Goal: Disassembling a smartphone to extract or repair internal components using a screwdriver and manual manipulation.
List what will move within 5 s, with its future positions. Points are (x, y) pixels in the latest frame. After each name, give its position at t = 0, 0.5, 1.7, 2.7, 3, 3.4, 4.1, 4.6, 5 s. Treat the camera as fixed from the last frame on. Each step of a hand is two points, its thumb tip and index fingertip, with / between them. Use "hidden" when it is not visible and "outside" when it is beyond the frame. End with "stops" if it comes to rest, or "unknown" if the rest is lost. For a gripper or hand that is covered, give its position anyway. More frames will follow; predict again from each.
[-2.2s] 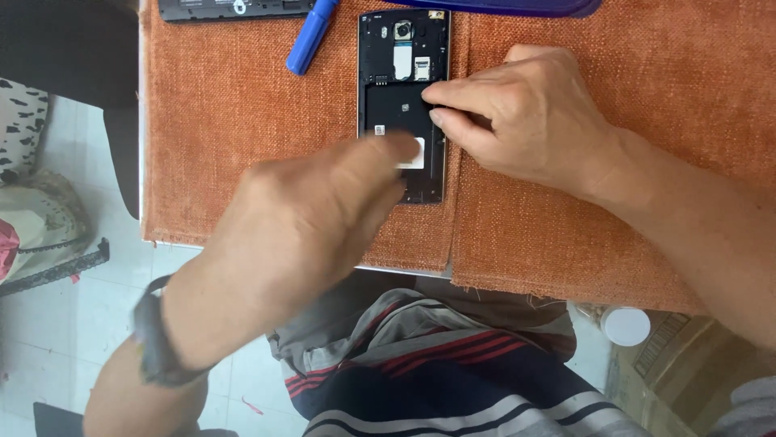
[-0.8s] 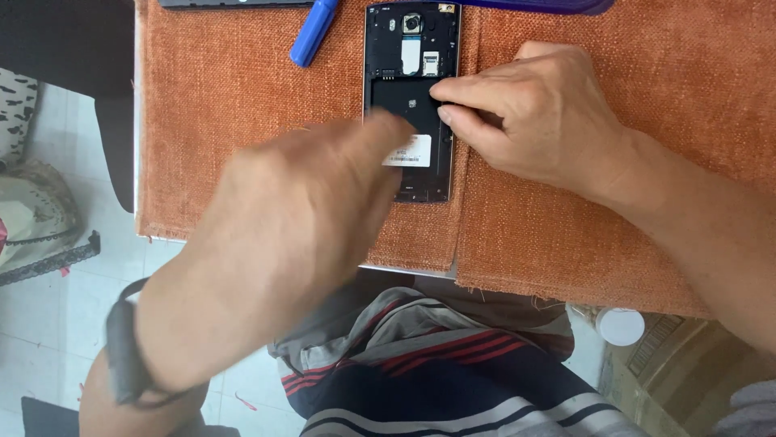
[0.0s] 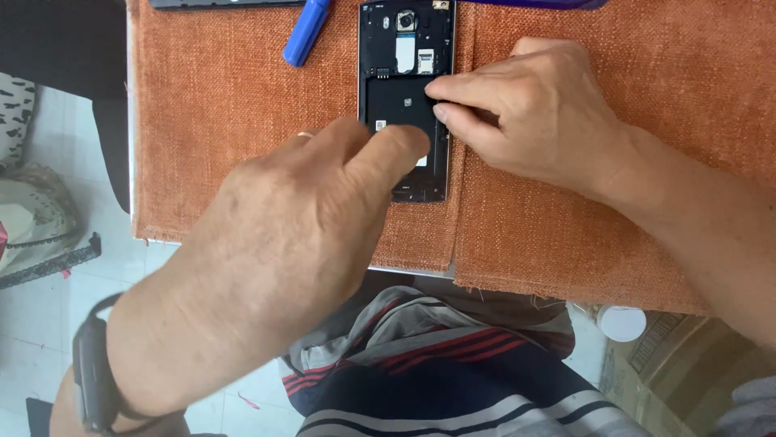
left hand: (351, 171)/(404, 139) (367, 173)/(404, 149) (347, 179)/(411, 164) (395, 174)/(408, 120) (378, 176)/(415, 117) (374, 175)/(387, 159) (383, 167)/(365, 137) (400, 156)/(388, 117) (419, 170)/(416, 130)

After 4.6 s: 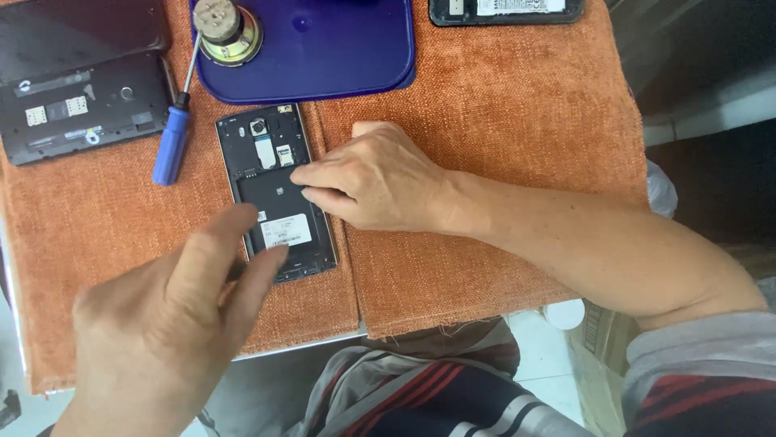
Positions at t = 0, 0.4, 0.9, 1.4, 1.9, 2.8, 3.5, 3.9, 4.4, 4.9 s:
left hand: (270, 246)/(243, 220) (276, 261)/(263, 229) (235, 256)/(247, 247) (217, 277)/(258, 255) (219, 312)/(286, 238) (235, 287)/(279, 254) (231, 298)/(277, 275) (254, 288)/(285, 263) (254, 254)/(238, 233) (262, 298)/(278, 267)

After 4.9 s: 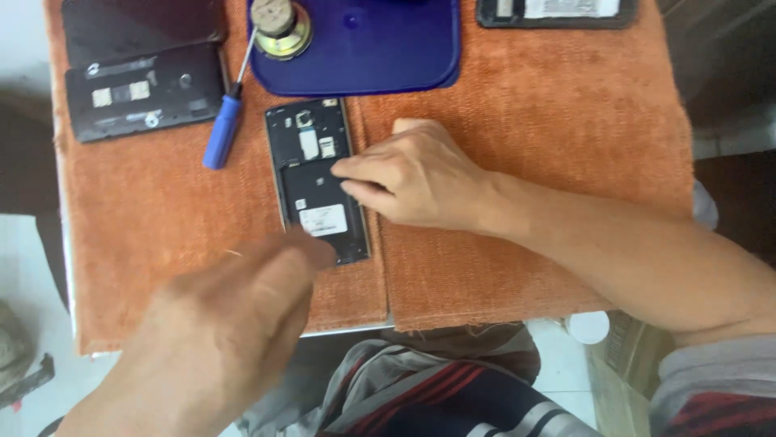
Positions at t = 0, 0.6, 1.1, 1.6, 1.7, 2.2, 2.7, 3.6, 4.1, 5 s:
left hand: (300, 282)/(317, 254) (314, 237)/(290, 228) (288, 249)/(282, 259) (300, 256)/(296, 258) (312, 244)/(287, 252) (294, 242)/(299, 227) (293, 239)/(287, 231) (284, 230)/(265, 251) (260, 253)/(289, 251) (289, 228)/(280, 241)

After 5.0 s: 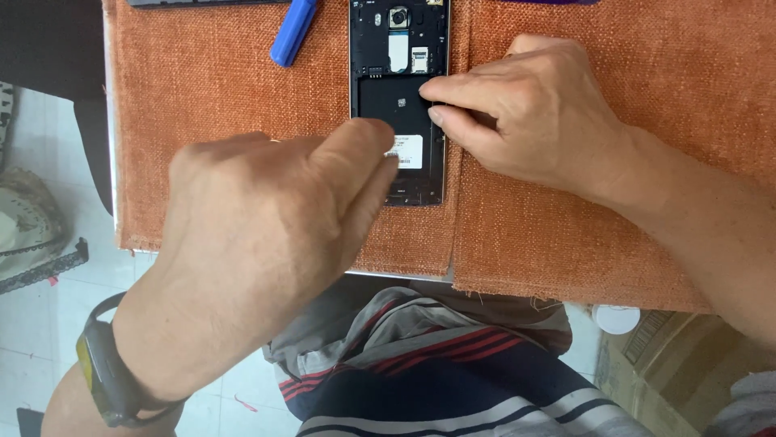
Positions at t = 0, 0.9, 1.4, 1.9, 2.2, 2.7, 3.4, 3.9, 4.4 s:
left hand: (381, 150)/(367, 165) (379, 172)/(403, 145) (389, 169)/(387, 146) (388, 185)/(403, 134) (378, 193)/(395, 156) (379, 193)/(408, 134) (392, 175)/(393, 151) (364, 185)/(410, 146) (395, 180)/(406, 119)

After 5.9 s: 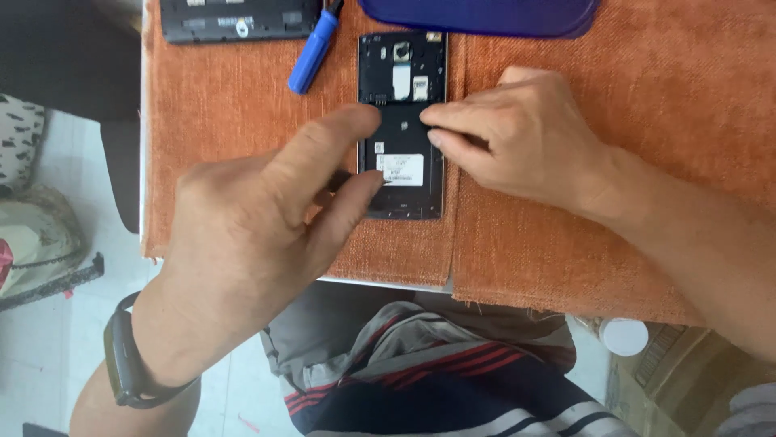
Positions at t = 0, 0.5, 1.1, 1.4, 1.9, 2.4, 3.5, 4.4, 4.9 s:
black precision screwdriver: (339, 181) outside outside outside outside outside outside outside outside
left hand: (366, 169)/(365, 121) outside outside outside outside outside outside outside outside
right hand: (432, 120)/(425, 122) (434, 128)/(425, 122) (436, 129)/(428, 117) (435, 129)/(427, 115) (436, 130)/(428, 114) (437, 130)/(428, 115) outside outside outside

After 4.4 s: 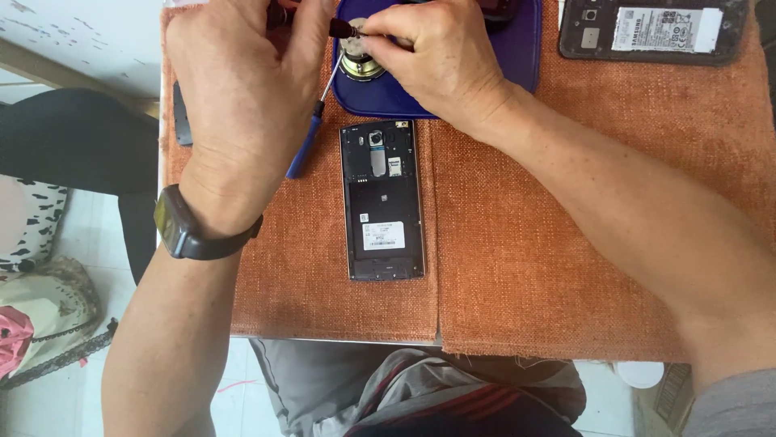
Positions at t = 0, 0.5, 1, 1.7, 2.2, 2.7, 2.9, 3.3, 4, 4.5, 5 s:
black precision screwdriver: (289, 16) (199, 56) (165, 67) (180, 78) (181, 84) (171, 190) (208, 284) (272, 301) (276, 291) hidden hidden
left hand: outside/(300, 26) (159, 27)/(146, 19) (122, 42)/(105, 45) (139, 58)/(121, 50) (141, 64)/(124, 61) (107, 179)/(96, 167) (168, 269)/(145, 255) (252, 284)/(226, 262) (292, 267)/(265, 240) (326, 285)/(340, 253) (340, 262)/(333, 255)

